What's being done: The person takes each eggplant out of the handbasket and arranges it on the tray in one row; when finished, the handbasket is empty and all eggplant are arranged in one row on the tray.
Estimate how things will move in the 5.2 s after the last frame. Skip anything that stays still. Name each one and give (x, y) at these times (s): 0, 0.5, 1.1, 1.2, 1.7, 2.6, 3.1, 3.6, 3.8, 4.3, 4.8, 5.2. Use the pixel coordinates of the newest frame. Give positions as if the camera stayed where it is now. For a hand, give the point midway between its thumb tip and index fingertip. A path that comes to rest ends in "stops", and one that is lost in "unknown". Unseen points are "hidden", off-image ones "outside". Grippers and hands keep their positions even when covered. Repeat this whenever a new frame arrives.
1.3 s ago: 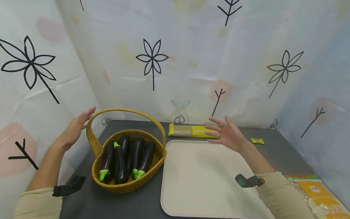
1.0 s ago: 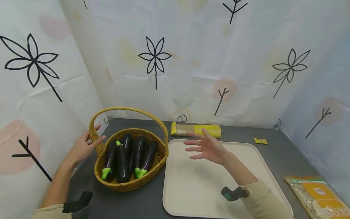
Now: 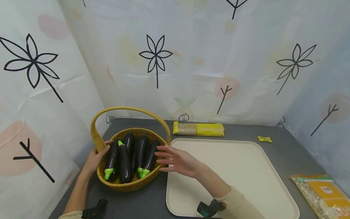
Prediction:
purple eggplant with green stem: (151, 158) (151, 158) (145, 149) (145, 149) (145, 147) (150, 155) (170, 155) (185, 145) (183, 150) (179, 155) (178, 156) (175, 159)
right hand: (161, 148) (155, 140) (152, 137) (150, 138) (147, 139) (151, 147) (169, 147) (186, 139) (184, 143) (180, 149) stops

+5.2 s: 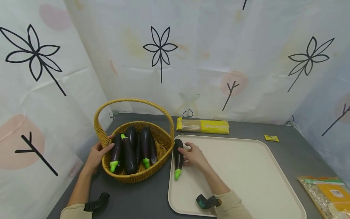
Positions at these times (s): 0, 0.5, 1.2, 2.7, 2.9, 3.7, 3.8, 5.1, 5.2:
right hand: (181, 147) (181, 147) (194, 135) (140, 143) (137, 144) (127, 149) (126, 149) (124, 146) (126, 144)

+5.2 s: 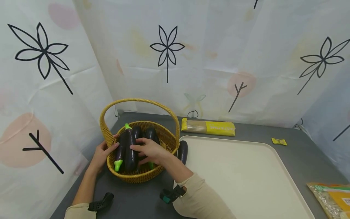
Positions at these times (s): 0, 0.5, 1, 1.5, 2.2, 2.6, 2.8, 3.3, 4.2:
purple eggplant with green stem: (130, 149) (140, 147) (155, 152) (172, 163) (202, 157) (199, 157) (195, 157) (191, 158) (192, 154)
right hand: (131, 144) (142, 142) (155, 148) (172, 157) (201, 155) (199, 152) (196, 152) (192, 153) (198, 149)

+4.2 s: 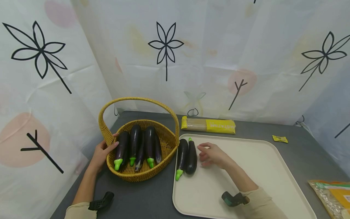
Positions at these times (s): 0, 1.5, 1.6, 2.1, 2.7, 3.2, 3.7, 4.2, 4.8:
purple eggplant with green stem: (150, 145) (150, 145) (150, 145) (150, 145) (146, 145) (144, 145) (142, 145) (151, 149) (170, 162)
right hand: (198, 147) (160, 140) (158, 139) (155, 133) (147, 137) (143, 140) (143, 138) (153, 142) (171, 151)

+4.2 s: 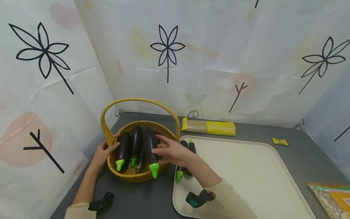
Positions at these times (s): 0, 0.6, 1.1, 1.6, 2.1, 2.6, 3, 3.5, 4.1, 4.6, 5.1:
purple eggplant with green stem: (151, 150) (171, 163) (200, 157) (204, 156) (203, 157) stops
right hand: (153, 143) (172, 152) (201, 151) (206, 151) (203, 152) (202, 152) (202, 153) (204, 153) (213, 145) (210, 142) (179, 147)

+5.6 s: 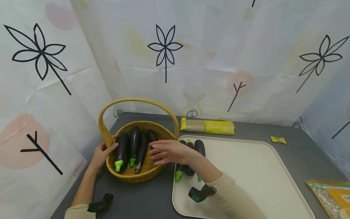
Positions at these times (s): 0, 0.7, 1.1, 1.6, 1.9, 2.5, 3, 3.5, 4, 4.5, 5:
purple eggplant with green stem: (121, 151) (121, 151) (121, 151) (121, 151) (121, 150) (121, 149) (122, 149) (130, 143) (141, 145) (158, 151) (174, 159)
right hand: (151, 147) (127, 150) (124, 152) (120, 154) (119, 152) (118, 152) (121, 151) (130, 146) (143, 149) (161, 157) (180, 166)

